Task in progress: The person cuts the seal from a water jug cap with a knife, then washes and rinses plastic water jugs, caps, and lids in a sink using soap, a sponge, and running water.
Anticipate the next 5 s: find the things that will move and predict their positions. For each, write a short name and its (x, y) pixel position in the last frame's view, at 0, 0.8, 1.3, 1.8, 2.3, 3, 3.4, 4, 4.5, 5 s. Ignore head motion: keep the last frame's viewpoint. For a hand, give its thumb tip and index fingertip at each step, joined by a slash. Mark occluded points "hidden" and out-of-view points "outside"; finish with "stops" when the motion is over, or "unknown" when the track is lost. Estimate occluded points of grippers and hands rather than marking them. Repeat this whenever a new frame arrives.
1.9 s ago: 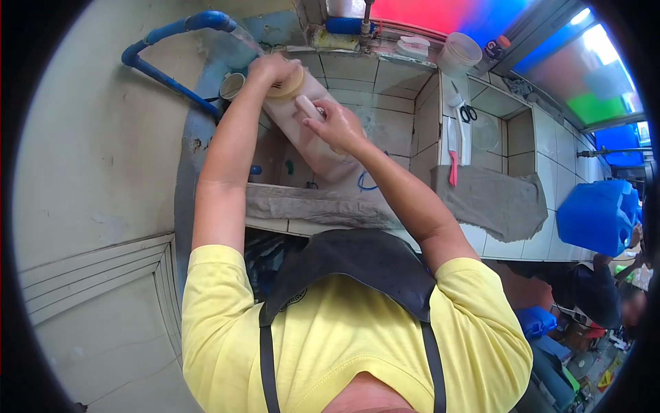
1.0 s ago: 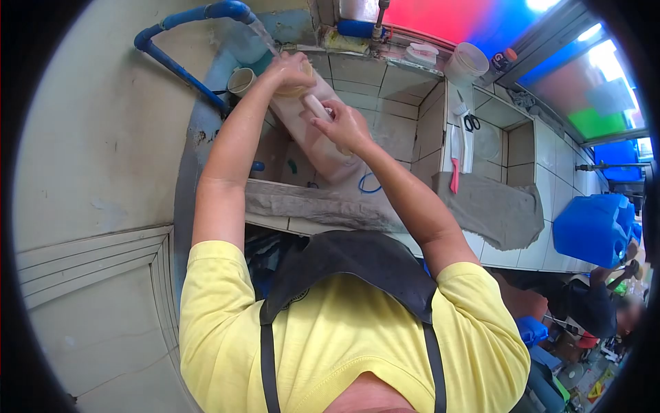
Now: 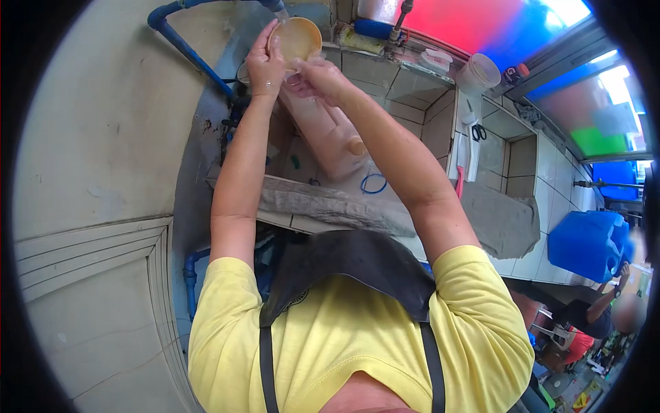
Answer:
pale pink plastic water jug: (325, 129) (324, 114) (321, 118) (319, 124) (327, 123) (330, 127) (330, 127) (335, 122) (324, 122) (312, 124)
tan screw cap: (295, 41) (493, 199) stops
translucent white inner lid: (313, 68) (320, 62) (315, 61) (312, 66) (316, 66) (297, 49) (305, 56) (501, 206) (493, 206) (493, 206)
white long-handled brush: (473, 138) (473, 138) (473, 138) (473, 138) (473, 138) (473, 138) (473, 138) (473, 138) (475, 138) (342, 87)
left hand: (281, 36)/(277, 24) (325, 74)/(323, 45) (320, 76)/(310, 71) (321, 80)/(311, 75) (321, 66)/(316, 66) (277, 30)/(302, 38) (273, 40)/(294, 32) (331, 73)/(311, 49) (332, 89)/(286, 55) (327, 110)/(278, 92)
right hand: (293, 65)/(291, 67) (503, 201)/(502, 195) (452, 144)/(457, 137) (317, 123)/(327, 107) (319, 127)/(332, 102) (295, 75)/(284, 59) (314, 80)/(316, 68) (512, 204)/(516, 199) (472, 149)/(475, 151) (361, 99)/(358, 91)

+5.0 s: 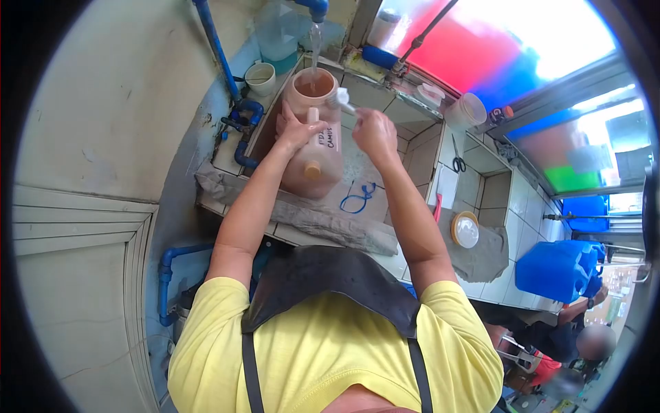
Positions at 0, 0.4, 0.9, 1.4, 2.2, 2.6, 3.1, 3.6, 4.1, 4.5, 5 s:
pale pink plastic water jug: (312, 136) (311, 131) (310, 140) (312, 139) (314, 137) (329, 126) (350, 138) (436, 108) (371, 135) (353, 121) (361, 91)
white long-handled brush: (350, 106) (350, 91) (283, 93) (319, 77) (321, 74) (441, 151) (451, 176) stops
right hand: (361, 120)/(359, 112) (361, 105)/(362, 99) (297, 84)/(297, 80) (335, 78)/(336, 73) (339, 77)/(342, 70) (442, 165)/(441, 167) (419, 172)/(424, 171) (490, 140)/(467, 128) (440, 142)/(420, 146) (476, 68)/(447, 81) (516, 81)/(469, 73)

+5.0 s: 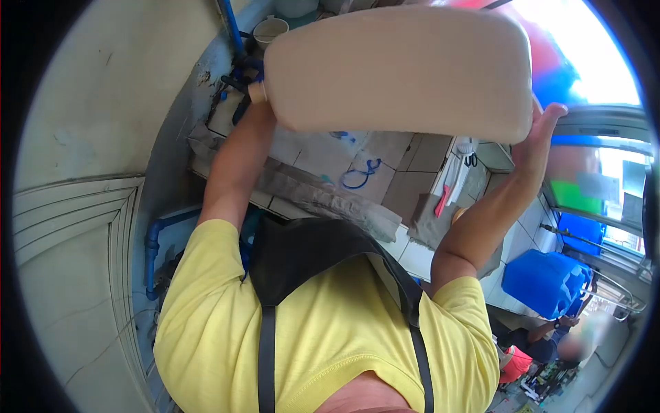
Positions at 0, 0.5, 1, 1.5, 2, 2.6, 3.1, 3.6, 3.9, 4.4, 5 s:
pale pink plastic water jug: (397, 72) (335, 101) (322, 95) (320, 101) (318, 92) stops
blue plastic seal strips: (360, 174) (360, 174) (360, 174) (360, 174) (360, 174) (360, 174) (360, 174) (351, 105) (356, 121) (352, 134) (342, 124)
left hand: (313, 60)/(315, 44) (362, 40)/(357, 44) (354, 55)/(341, 59) (335, 67)/(326, 65) (344, 60)/(334, 52) (348, 59)/(333, 60) (341, 65)/(324, 70) (340, 67)/(322, 72) unknown
right hand: (566, 111)/(513, 78) (389, 137)/(381, 147) (326, 104)/(323, 96) (334, 47)/(338, 31) (367, 19)/(345, 21) (370, 188)/(372, 179) (362, 179)/(362, 178) (338, 119)/(348, 97) (335, 136)/(334, 123) (335, 140)/(335, 139) (334, 135)/(334, 133)

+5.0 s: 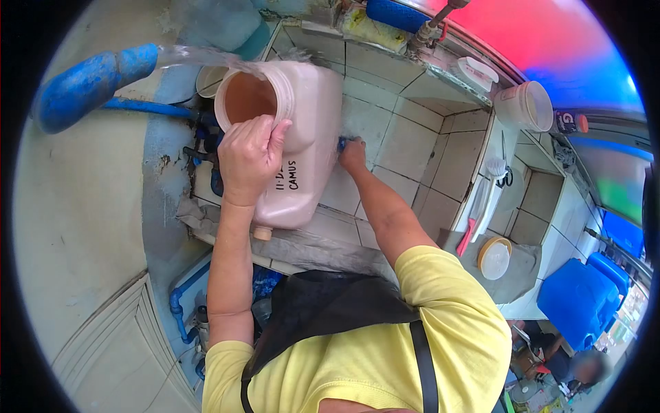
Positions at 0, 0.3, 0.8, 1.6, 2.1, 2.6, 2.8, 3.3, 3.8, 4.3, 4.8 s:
pale pink plastic water jug: (288, 142) (286, 143) (289, 142) (293, 140) (373, 108) (397, 127) stops
blue plastic seal strips: (345, 145) (347, 143) (346, 151) (396, 258) outside (313, 285) (235, 153) (237, 137) (242, 138) (249, 185) (273, 269)
left hand: (290, 123)/(269, 135) (288, 124)/(270, 133) (292, 121)/(274, 130) (301, 112)/(285, 122) (394, 45)/(382, 47) (316, 138)/(304, 100) (286, 159)/(225, 89) (225, 82)/(296, 67) (282, 72)/(303, 64) (316, 98)/(324, 84) (318, 149)/(326, 143)
right hand: (344, 151)/(345, 148) (351, 142)/(355, 136) (344, 146)/(346, 144) (379, 163)/(385, 165) (417, 215)/(416, 212) (316, 140)/(319, 135) (255, 88)/(259, 84) (279, 60)/(286, 61) (283, 90)/(291, 54) (304, 146)/(311, 100) (416, 261)/(432, 248)

